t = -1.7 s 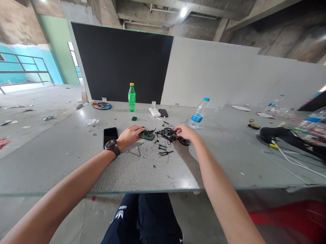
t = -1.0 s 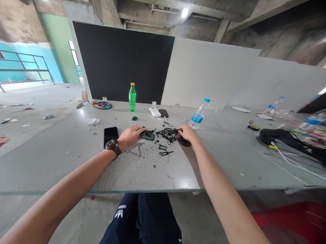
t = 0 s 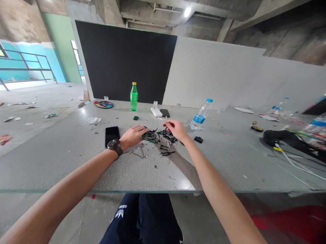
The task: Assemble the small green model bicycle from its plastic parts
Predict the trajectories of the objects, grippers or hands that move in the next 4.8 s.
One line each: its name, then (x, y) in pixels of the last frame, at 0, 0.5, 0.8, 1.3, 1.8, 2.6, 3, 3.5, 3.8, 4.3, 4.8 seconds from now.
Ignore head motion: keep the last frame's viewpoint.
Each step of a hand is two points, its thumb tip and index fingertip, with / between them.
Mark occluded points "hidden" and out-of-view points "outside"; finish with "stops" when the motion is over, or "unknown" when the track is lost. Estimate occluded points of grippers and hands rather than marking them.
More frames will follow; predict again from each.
right hand: (165, 122)/(163, 125) (153, 130)/(152, 133) (152, 133)/(151, 134) (153, 132)/(151, 133) (152, 132)/(151, 132) (152, 132)/(150, 130) (152, 132)/(149, 129) (152, 133)/(149, 131) (153, 133)/(151, 132) (152, 133)/(151, 130) (154, 137)/(154, 138)

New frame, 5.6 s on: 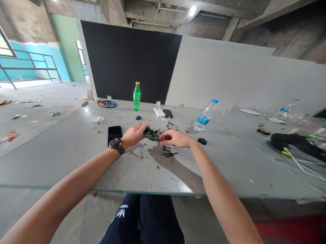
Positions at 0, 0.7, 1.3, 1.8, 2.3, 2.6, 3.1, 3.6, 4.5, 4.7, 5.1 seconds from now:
left hand: (147, 134)/(149, 127) (149, 136)/(152, 131) (149, 137)/(152, 131) (150, 137)/(155, 131) (149, 137)/(153, 132) (149, 137)/(153, 132) (148, 136)/(154, 133) (148, 136)/(152, 130) (146, 135)/(153, 132) (147, 136)/(151, 135) (147, 135)/(152, 135)
right hand: (159, 144)/(157, 143) (156, 132)/(155, 129) (154, 136)/(154, 134) (155, 134)/(154, 133) (157, 135)/(155, 133) (157, 134)/(155, 133) (156, 135)/(156, 133) stops

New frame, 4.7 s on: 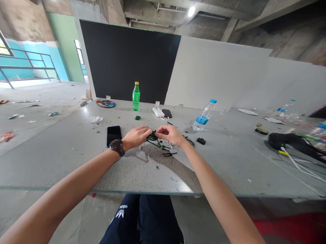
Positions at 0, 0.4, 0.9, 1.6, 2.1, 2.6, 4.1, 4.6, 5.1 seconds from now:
black forked plastic part: (169, 154) (169, 154) (169, 154) (169, 154) (169, 154) (167, 153) (169, 147) stops
right hand: (155, 135)/(157, 135) (155, 134)/(157, 135) (159, 128)/(157, 132) (181, 130)/(177, 128) (180, 130)/(177, 128) (169, 155)/(169, 151) (180, 132)/(175, 131) (181, 132)/(174, 130) (182, 134)/(178, 132)

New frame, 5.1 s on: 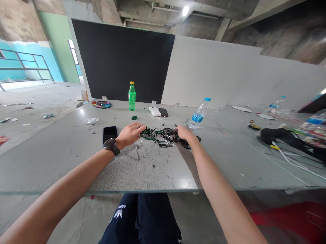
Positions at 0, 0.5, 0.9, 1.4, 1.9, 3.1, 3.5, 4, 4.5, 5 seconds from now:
right hand: (179, 133)/(174, 131) (177, 127)/(175, 129) (170, 123)/(170, 126) (164, 136)/(158, 136) (158, 132)/(155, 134) (167, 146)/(168, 143) (172, 136)/(173, 136) (171, 135)/(173, 136) (181, 135)/(180, 137) (176, 136)/(174, 136)

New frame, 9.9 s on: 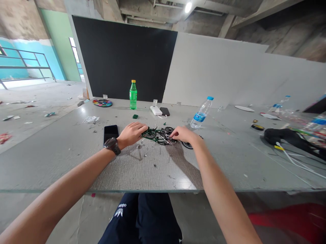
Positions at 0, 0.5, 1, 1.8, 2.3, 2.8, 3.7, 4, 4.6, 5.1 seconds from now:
left hand: (145, 133)/(147, 130) (144, 133)/(147, 130) (144, 133)/(147, 130) (145, 133)/(147, 130) (144, 133)/(147, 130) (145, 134)/(148, 131) (145, 136)/(149, 134) stops
right hand: (174, 138)/(170, 139) (174, 138)/(170, 139) (174, 137)/(170, 138) (175, 136)/(171, 137) (175, 136)/(172, 137) (166, 127)/(162, 129) (160, 131)/(153, 133) (160, 131)/(154, 134) (157, 134)/(154, 132) (156, 129)/(154, 125)

